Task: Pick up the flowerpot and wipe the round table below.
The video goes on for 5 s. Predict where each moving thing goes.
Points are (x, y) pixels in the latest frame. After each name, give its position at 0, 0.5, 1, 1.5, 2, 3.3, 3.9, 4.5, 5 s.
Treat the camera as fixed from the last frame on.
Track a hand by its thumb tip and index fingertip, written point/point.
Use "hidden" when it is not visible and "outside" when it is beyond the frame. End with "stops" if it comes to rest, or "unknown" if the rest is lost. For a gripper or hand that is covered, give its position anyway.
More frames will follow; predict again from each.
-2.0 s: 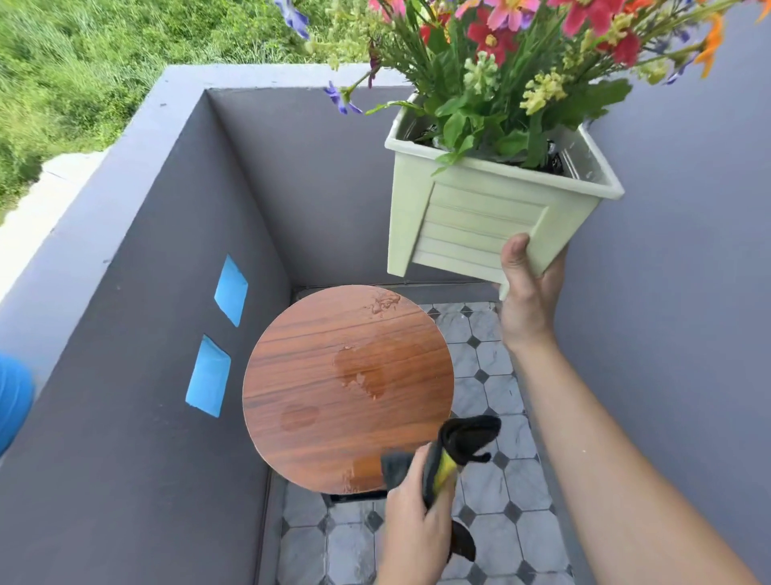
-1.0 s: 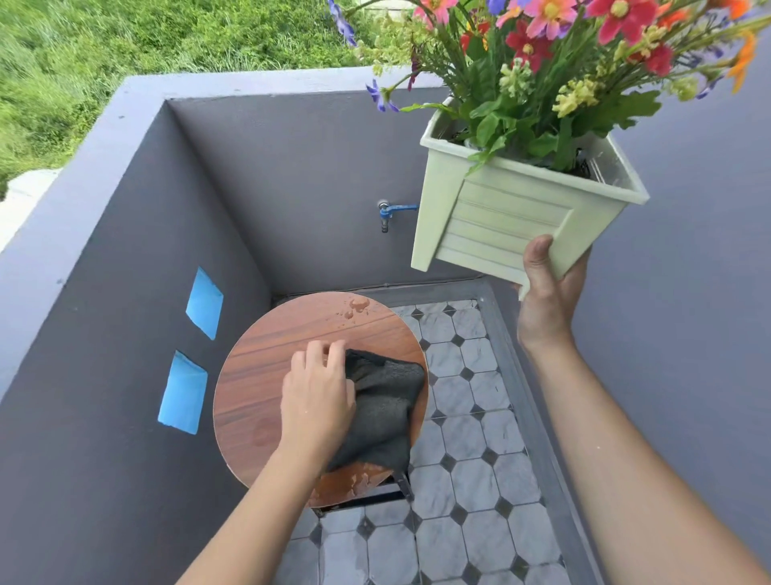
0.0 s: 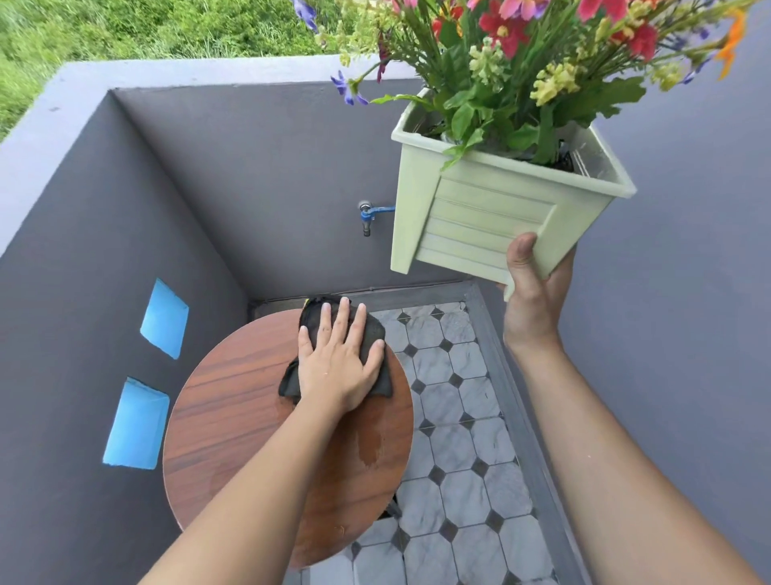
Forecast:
pale green flowerpot with colorful flowers: (504, 177) (464, 182) (396, 173) (396, 163) (427, 143) (422, 163) (299, 254) (183, 517) outside
dark gray and yellow rag: (337, 352) (269, 361) (226, 394) (231, 480) (344, 479) (234, 440) (100, 498) (162, 440) (178, 440)
left hand: (376, 338)/(359, 301) (298, 335)/(268, 308) (253, 379)/(219, 351) (268, 476)/(227, 437) (401, 486)/(379, 434) (254, 424)/(223, 395) (90, 476)/(50, 480) (173, 430)/(138, 419) (194, 444)/(152, 418)
right hand: (518, 228)/(534, 211) (491, 233)/(506, 206) (457, 222)/(486, 206) (461, 227)/(491, 199) (484, 209)/(509, 187) (467, 228)/(485, 209) (387, 280)/(404, 266) (329, 435)/(332, 411) (333, 483)/(363, 418)

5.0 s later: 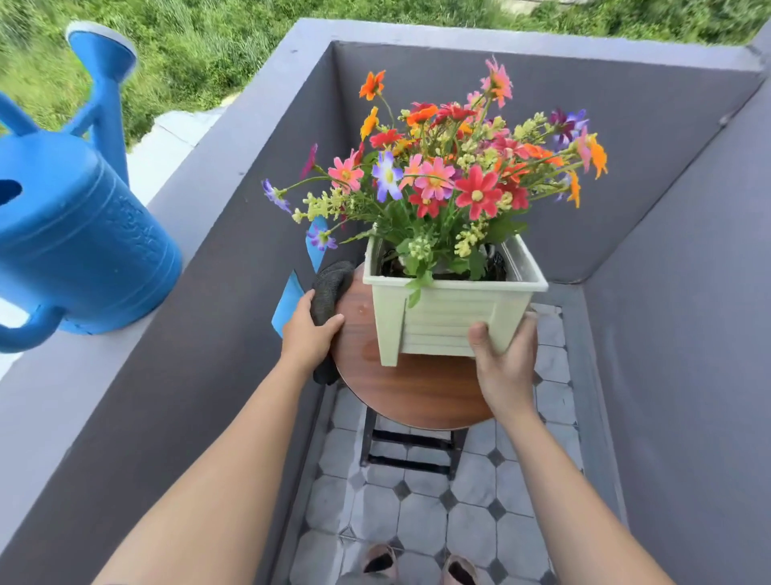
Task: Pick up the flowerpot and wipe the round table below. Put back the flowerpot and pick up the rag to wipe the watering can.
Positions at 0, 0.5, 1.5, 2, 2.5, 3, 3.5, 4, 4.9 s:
pale green flowerpot with colorful flowers: (452, 283) (452, 300) (430, 323) stops
dark gray and yellow rag: (328, 308) (321, 338) (240, 374) outside outside outside outside hidden (580, 390)
blue watering can: (75, 229) (75, 229) (75, 229) (75, 229) (75, 229) (93, 304) (105, 293) outside (550, 397)
left hand: (341, 312)/(312, 287) (329, 315)/(309, 306) (241, 362)/(227, 325) outside outside outside outside unknown
right hand: (483, 325)/(494, 309) (475, 355)/(488, 338) (308, 466)/(321, 459) outside outside/(45, 178) (16, 223)/(61, 164) (30, 226)/(94, 181) outside (587, 419)/(609, 383)

